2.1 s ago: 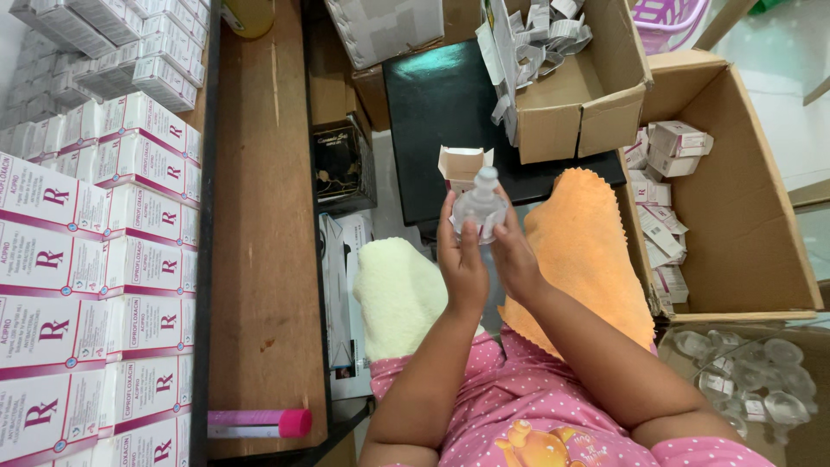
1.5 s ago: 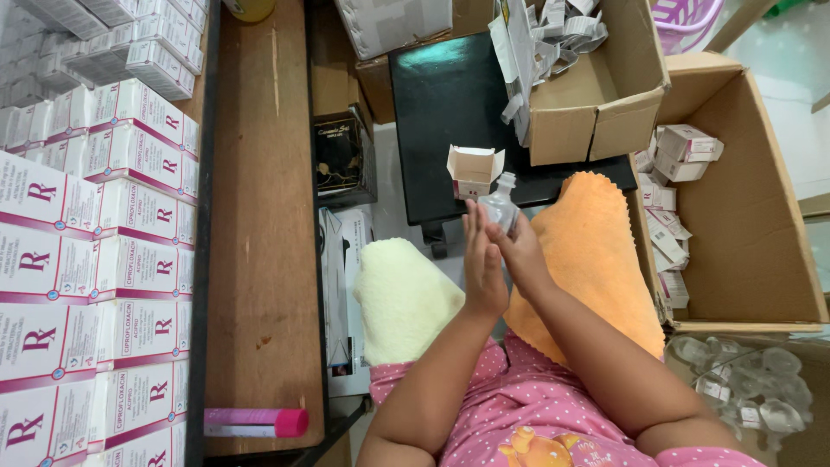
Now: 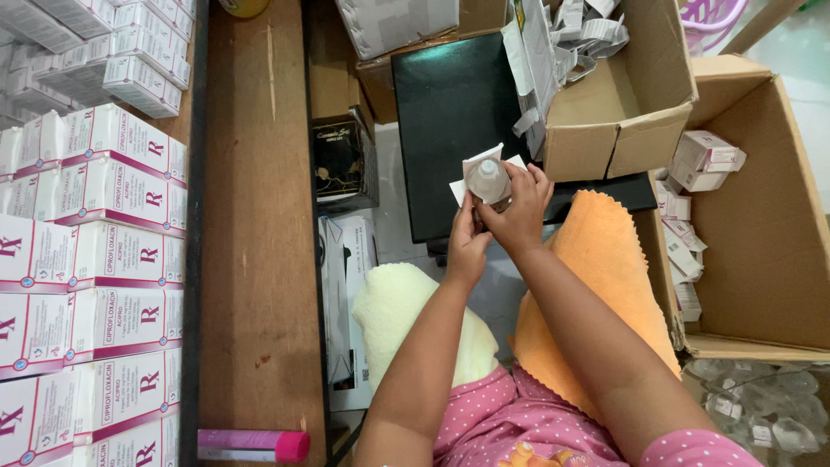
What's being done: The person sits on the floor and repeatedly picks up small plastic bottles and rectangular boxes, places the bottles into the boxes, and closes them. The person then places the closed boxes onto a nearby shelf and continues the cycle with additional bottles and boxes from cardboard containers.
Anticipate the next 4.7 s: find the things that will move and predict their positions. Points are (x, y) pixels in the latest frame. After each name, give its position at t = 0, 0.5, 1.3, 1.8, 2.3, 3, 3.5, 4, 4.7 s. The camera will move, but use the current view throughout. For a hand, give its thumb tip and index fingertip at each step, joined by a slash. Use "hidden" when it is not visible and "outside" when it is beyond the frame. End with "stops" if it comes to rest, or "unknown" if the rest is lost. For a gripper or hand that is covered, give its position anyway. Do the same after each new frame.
white and pink medicine box: (482, 188) (482, 191) (486, 186) (483, 182) (484, 185) (484, 186) (483, 189) (219, 103) hidden
left hand: (489, 231)/(469, 189) (490, 234)/(465, 187) (498, 230)/(464, 189) (493, 236)/(483, 200) (489, 228)/(468, 194) (488, 232)/(472, 192) (490, 212)/(475, 194) (245, 130)/(236, 92) (151, 117)/(92, 54)
right hand: (479, 200)/(504, 166) (474, 207)/(500, 167) (480, 207)/(499, 180) (494, 181)/(505, 153) (485, 200)/(489, 180) (493, 195)/(491, 184) (494, 207)/(490, 192) (486, 203)/(485, 195) (477, 208)/(477, 202)

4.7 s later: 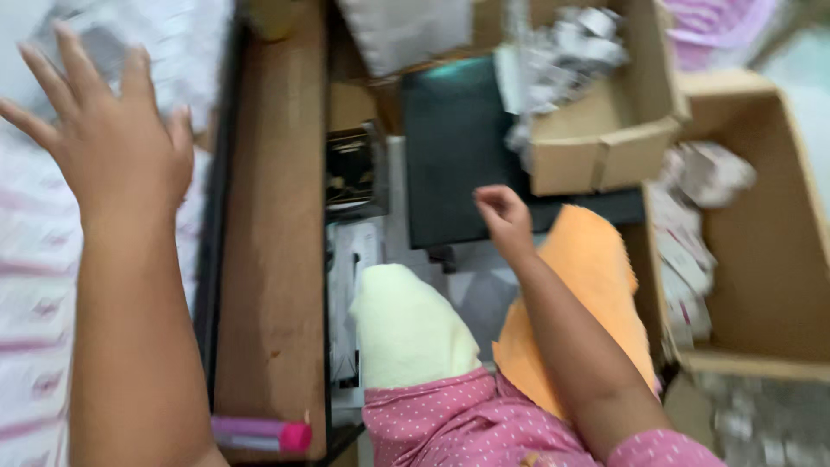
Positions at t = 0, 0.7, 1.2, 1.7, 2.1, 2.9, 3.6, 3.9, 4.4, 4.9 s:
small clear plastic bottle: hidden hidden hidden hidden (720, 386) (725, 264) (714, 257) (719, 258) (733, 276) (735, 267)
white and pink medicine box: hidden (720, 244) (720, 244) (720, 244) (720, 244) (720, 244) (720, 244) (720, 244) (707, 220) (800, 213)
left hand: (180, 116)/(135, 66) (759, 315)/(769, 298) (703, 297)/(701, 285) (691, 302)/(687, 291) (685, 301)/(680, 291) (757, 281)/(718, 252) (755, 268)/(705, 246) (761, 269)/(712, 247) (777, 282)/(726, 262) (778, 278)/(728, 249)
right hand: (480, 202)/(479, 196) (759, 328)/(756, 332) (691, 425)/(717, 430) (749, 405)/(775, 388) (705, 387)/(735, 397) (721, 291)/(714, 287) (670, 287)/(666, 284) (675, 281)/(681, 280) (688, 262)/(676, 261) (742, 276)/(745, 267)

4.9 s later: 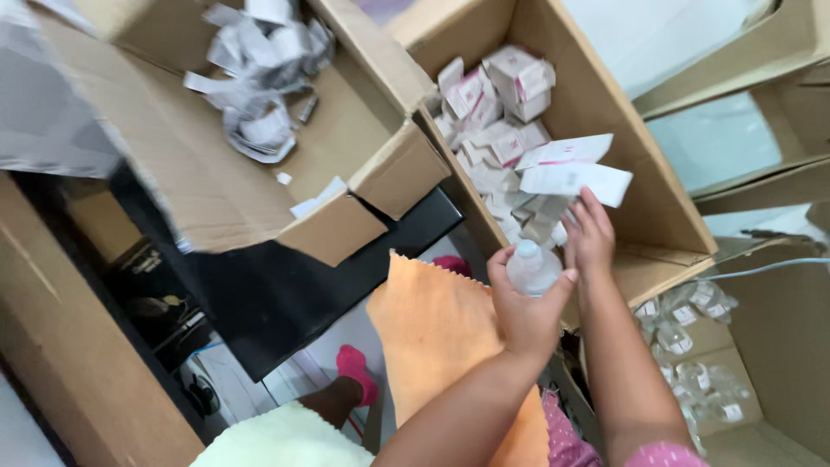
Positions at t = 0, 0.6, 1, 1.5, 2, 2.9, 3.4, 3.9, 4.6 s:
small clear plastic bottle: (532, 269) (275, 350) (210, 361) (220, 366) (220, 366) (220, 366) (220, 366) (220, 366) (236, 356)
white and pink medicine box: (571, 170) outside (98, 447) (185, 434) outside outside (258, 452) (206, 384) (193, 359)
left hand: (571, 273)/(519, 249) (311, 341)/(260, 337) (224, 342)/(198, 359) (224, 374)/(139, 399) outside/(206, 427) (271, 441)/(211, 411) (248, 401)/(242, 372) (225, 384)/(259, 356) (262, 347)/(209, 347)
right hand: (580, 208)/(582, 191) (462, 413)/(434, 343) (244, 361)/(234, 317) (267, 325)/(263, 304) (266, 370)/(262, 370) (250, 411)/(245, 412) (256, 395)/(242, 358) (261, 380)/(233, 328) (251, 288)/(254, 272)

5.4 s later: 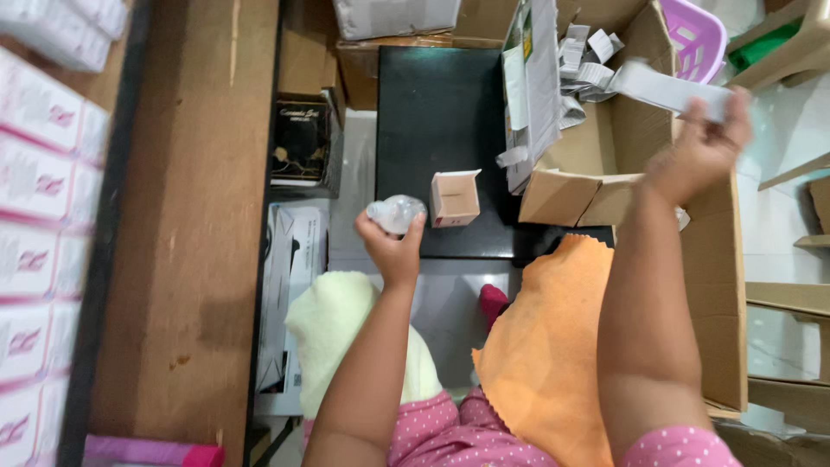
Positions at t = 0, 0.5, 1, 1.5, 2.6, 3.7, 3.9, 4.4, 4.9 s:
small clear plastic bottle: (397, 214) (432, 253) (440, 255) (434, 256) (481, 249) (462, 182) (451, 191) (447, 189) (455, 189)
folded paper leaflet: (668, 91) (528, 249) (473, 257) (460, 271) (475, 256) (463, 192) (455, 202) (449, 199) hidden
left hand: (419, 218)/(376, 206) (414, 259)/(440, 233) (440, 267)/(432, 237) (455, 271)/(422, 244) (459, 289)/(442, 262) (451, 248)/(423, 192) stops
right hand: (696, 103)/(738, 91) (534, 254)/(549, 274) (480, 267)/(491, 281) (458, 289)/(473, 286) (481, 257)/(506, 252) (458, 199)/(487, 165) (450, 205)/(474, 171) (449, 209)/(474, 174) (451, 207)/(471, 168)

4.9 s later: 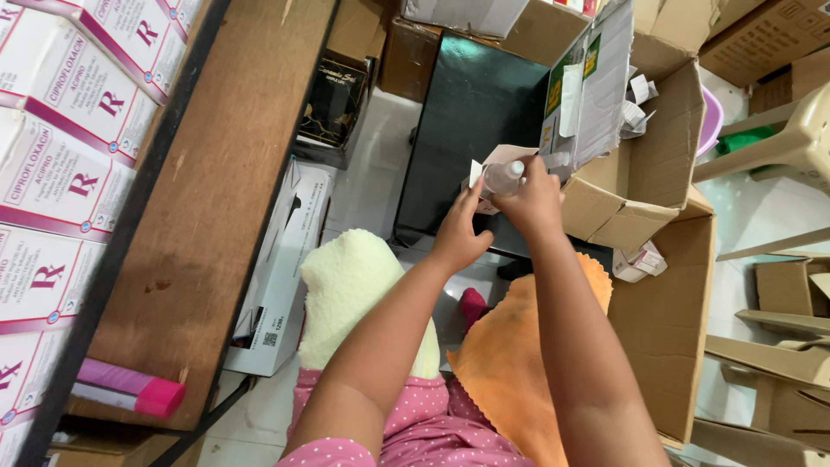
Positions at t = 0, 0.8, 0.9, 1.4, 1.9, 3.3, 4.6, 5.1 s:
white and pink medicine box: (498, 182) (500, 186) (500, 185) (498, 184) (498, 192) (471, 80) (539, 94) (539, 94)
left hand: (486, 231)/(479, 175) (482, 228)/(486, 176) (481, 228)/(489, 182) (486, 229)/(489, 183) (483, 226)/(478, 177) (454, 201)/(432, 178) (528, 277)/(536, 274) (676, 415)/(688, 411)
right hand: (493, 195)/(521, 163) (523, 178)/(536, 156) (529, 177)/(540, 147) (510, 196)/(516, 183) (507, 199)/(507, 185) (463, 100)/(476, 79) outside outside

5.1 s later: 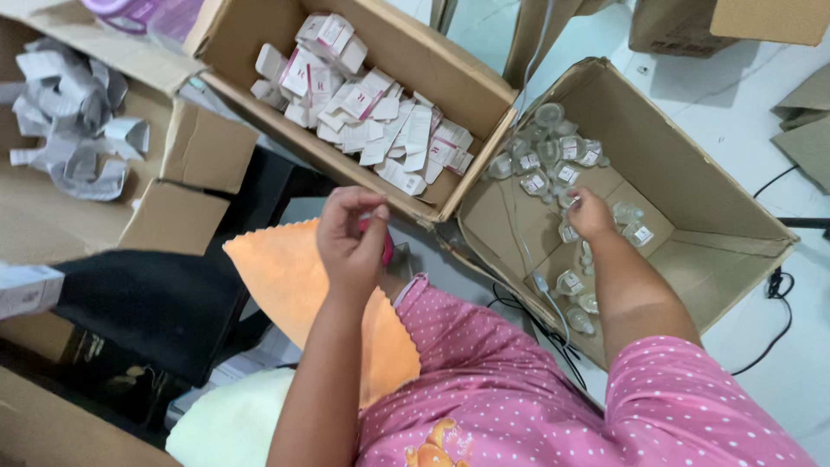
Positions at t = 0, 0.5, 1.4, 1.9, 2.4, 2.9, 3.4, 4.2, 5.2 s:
small clear plastic bottle: hidden hidden hidden (517, 230) (486, 161) (413, 203) (373, 200) (381, 186) (353, 256)
bunch of flat white and pink medicine boxes: hidden hidden hidden hidden hidden hidden (392, 143) (427, 154) (395, 74)
left hand: (383, 211)/(377, 201) (399, 181)/(390, 170) (409, 190)/(403, 185) (427, 180)/(420, 174) (468, 184)/(417, 147) (384, 195)/(409, 188) (343, 208)/(371, 186) (354, 190)/(383, 176) (317, 265)/(350, 232)
right hand: (572, 204)/(571, 192) (518, 192)/(530, 170) (529, 195)/(538, 177) (505, 228)/(527, 222) (483, 183)/(501, 145) (400, 168)/(400, 143) (390, 147)/(363, 129) (422, 185)/(413, 159) (422, 136)/(408, 115)

